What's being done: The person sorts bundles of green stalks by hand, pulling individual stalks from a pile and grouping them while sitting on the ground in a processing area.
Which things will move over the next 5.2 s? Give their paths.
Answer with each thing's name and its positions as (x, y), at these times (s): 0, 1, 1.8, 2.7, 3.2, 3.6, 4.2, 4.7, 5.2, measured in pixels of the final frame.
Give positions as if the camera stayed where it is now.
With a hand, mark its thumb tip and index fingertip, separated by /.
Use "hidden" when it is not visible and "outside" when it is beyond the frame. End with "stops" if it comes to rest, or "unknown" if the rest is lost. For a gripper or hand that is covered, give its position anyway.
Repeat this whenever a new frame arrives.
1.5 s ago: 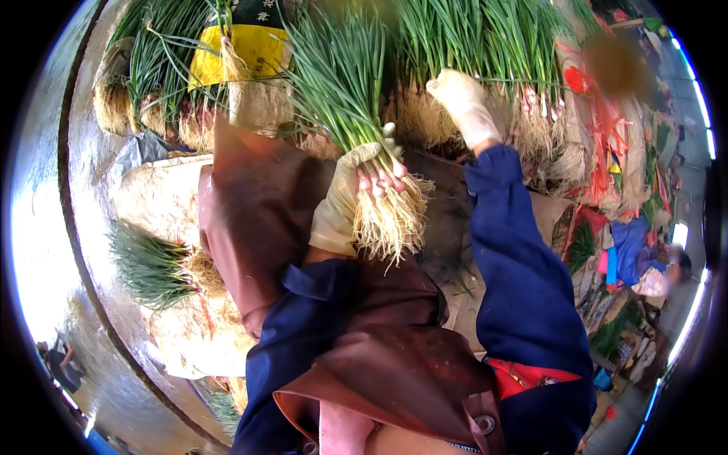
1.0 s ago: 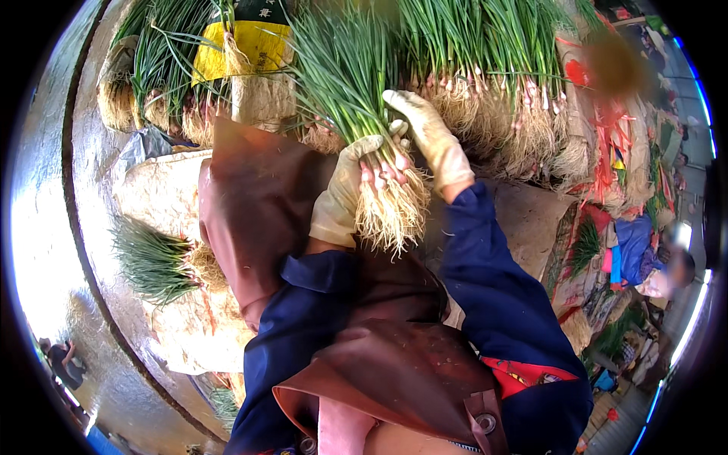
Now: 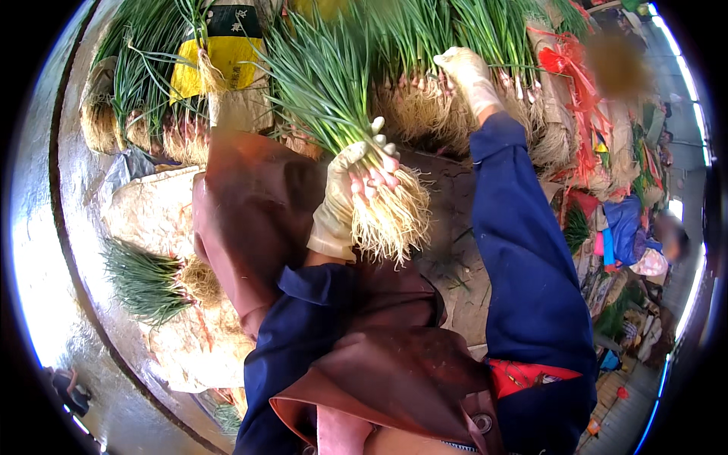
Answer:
large bunch of green garlic stalks: (347, 123) (344, 126) (350, 127) (341, 128) (336, 126) (337, 128) (346, 129) (336, 136) (338, 134)
left hand: (359, 143)/(381, 124) (352, 151)/(374, 128) (369, 147)/(388, 145) (351, 148)/(373, 124) (351, 147)/(370, 122) (354, 147)/(372, 129) (362, 149)/(383, 143) (355, 151)/(374, 136) (358, 146)/(378, 131)
right hand: (437, 61)/(444, 66) (441, 124)/(441, 127) (374, 120)/(379, 117) (432, 67)/(444, 76) (471, 140)/(466, 146) (419, 56)/(429, 70) (375, 119)/(378, 120) (410, 101)/(410, 104) (442, 73)/(444, 80)

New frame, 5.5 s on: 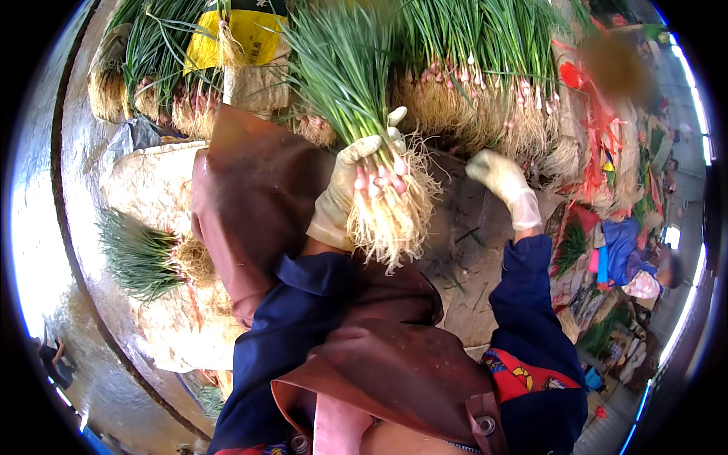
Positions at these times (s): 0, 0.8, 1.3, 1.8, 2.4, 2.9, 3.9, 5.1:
large bunch of green garlic stalks: (359, 118) (341, 135) (359, 118) (351, 124) (359, 117) (353, 122) (353, 116) (349, 109)
left hand: (374, 138)/(400, 116) (345, 164)/(374, 123) (383, 139)/(402, 128) (367, 142)/(382, 120) (383, 134)/(399, 121) (375, 142)/(389, 127) (364, 133)/(393, 119) (374, 131)/(389, 115)
right hand: (467, 167)/(476, 157) (425, 104)/(427, 92) (396, 101)/(402, 101) (413, 132)/(415, 125) (397, 108)/(398, 109) (416, 114)/(418, 120) (396, 90)/(377, 100) (415, 65)/(423, 72)

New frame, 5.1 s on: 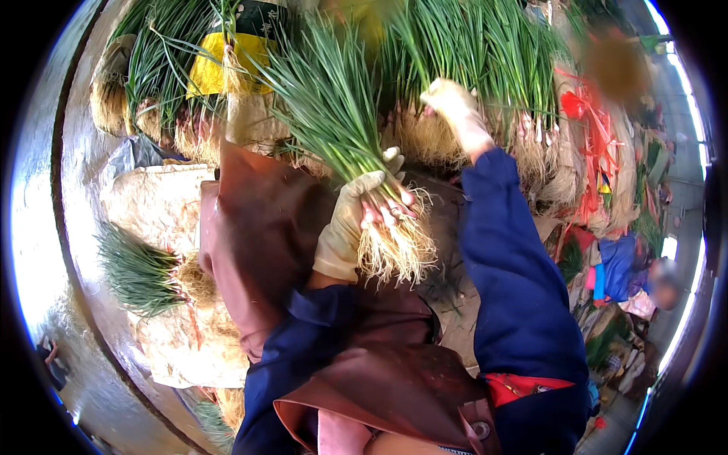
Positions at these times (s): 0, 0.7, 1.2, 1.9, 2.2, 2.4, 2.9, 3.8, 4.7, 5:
large bunch of green garlic stalks: (353, 148) (355, 147) (359, 145) (365, 143) (367, 142) (365, 145) (365, 140) (372, 133) (375, 190) (364, 236)
left hand: (377, 172)/(392, 153) (376, 170)/(395, 146) (375, 168)/(395, 143) (384, 163)/(406, 149) (386, 165)/(405, 148) (382, 164)/(405, 145) (386, 161)/(405, 144) (388, 169)/(411, 165) (408, 220)/(411, 204) (387, 248)/(400, 237)
right hand: (417, 98)/(426, 105) (446, 61)/(448, 69) (435, 108)/(444, 117) (400, 122)/(396, 130) (399, 132)/(386, 134) (403, 143)/(398, 150) (419, 129)/(418, 138) (426, 125)/(428, 131) (400, 229)/(402, 211) (386, 298)/(388, 268)

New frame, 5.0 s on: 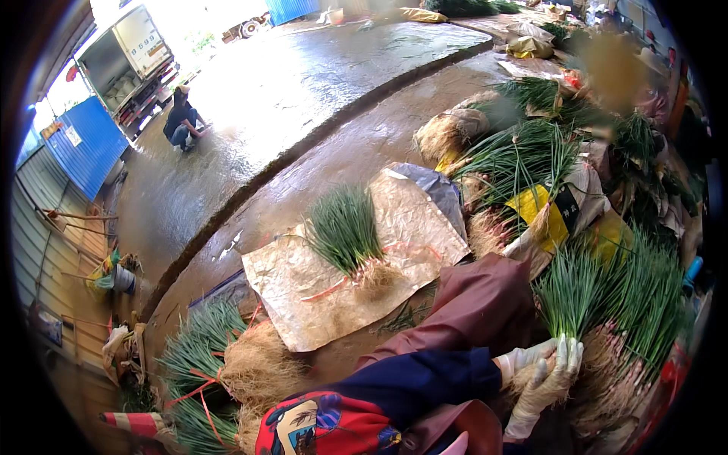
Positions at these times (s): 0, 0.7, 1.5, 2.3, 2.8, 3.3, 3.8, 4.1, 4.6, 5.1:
large bunch of green garlic stalks: (566, 325) (568, 337) (577, 329) (594, 327) (510, 250) (347, 198) (364, 249) (364, 248) (365, 242) (365, 242)
left hand: (558, 350)/(568, 349) (559, 354)/(569, 350) (556, 354)/(566, 348) (562, 359)/(577, 347) (513, 283)/(517, 294) (352, 193)/(360, 187) (373, 259)/(377, 258) (373, 259)/(357, 264) (373, 260)/(353, 261) (377, 277)/(364, 276)
right hand: (557, 356)/(569, 342) (570, 362)/(572, 352) (575, 368)/(593, 345) (561, 374)/(576, 366) (587, 368)/(600, 334) unknown

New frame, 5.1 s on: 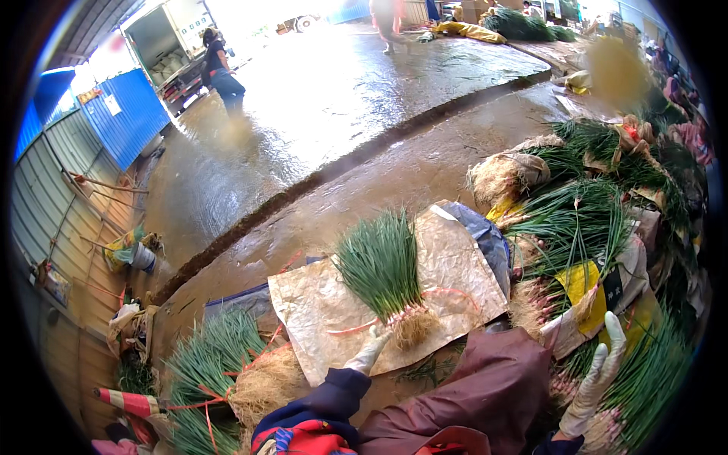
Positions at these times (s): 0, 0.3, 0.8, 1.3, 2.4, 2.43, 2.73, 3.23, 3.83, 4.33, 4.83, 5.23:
small bunch of green garlic stalks: hidden hidden hidden hidden (596, 397) (596, 398) (580, 404) (577, 408) (579, 421) (572, 424) (570, 396) (570, 401)
left hand: (394, 329)/(382, 322) (425, 336)/(414, 320) (584, 365)/(589, 325) (592, 405)/(596, 392) (585, 405)/(584, 414) (584, 405)/(583, 414) (573, 405)/(578, 420) (566, 415)/(567, 431) (567, 426)/(560, 438) (559, 430)/(555, 445) (577, 411)/(578, 412) (570, 408)/(572, 415)
right hand: (605, 344)/(613, 322) (614, 374)/(622, 355) (606, 420)/(612, 409) (572, 433)/(576, 430) (583, 414)/(583, 411) (583, 414)/(582, 413) (598, 409)/(599, 409) (575, 412)/(568, 412) (576, 431)/(566, 424) (563, 429)/(557, 434) (591, 426)/(590, 435) (589, 409)/(578, 413)

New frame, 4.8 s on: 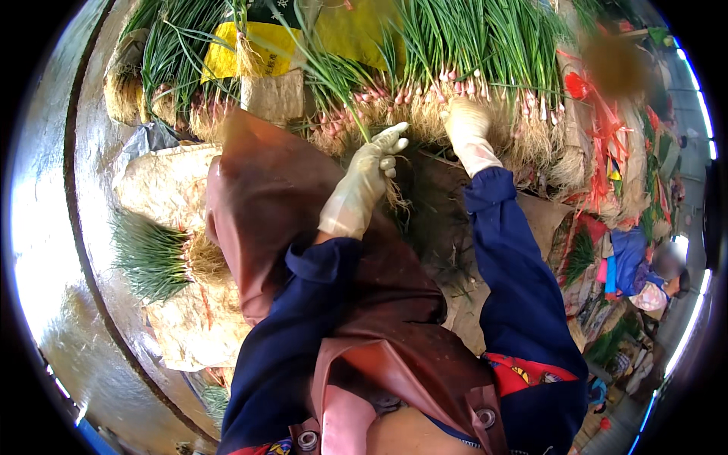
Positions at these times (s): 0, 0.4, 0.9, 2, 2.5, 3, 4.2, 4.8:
small bunch of green garlic stalks: (362, 127) (374, 128) (381, 129) (368, 125) (342, 122) (366, 124) (377, 127) (386, 127)
left hand: (392, 130)/(399, 126) (384, 133)/(399, 133) (387, 135)/(405, 137) (373, 131)/(397, 129) (370, 125)/(371, 120) (382, 136)/(392, 135) (394, 138)/(399, 136) (399, 144)/(410, 135)
right hand: (446, 113)/(459, 120) (407, 113)/(404, 125) (399, 101)/(383, 107) (425, 150)/(429, 153) (392, 80)/(396, 83) (383, 124)/(383, 127) (414, 118)/(405, 129) (430, 129)/(435, 124)

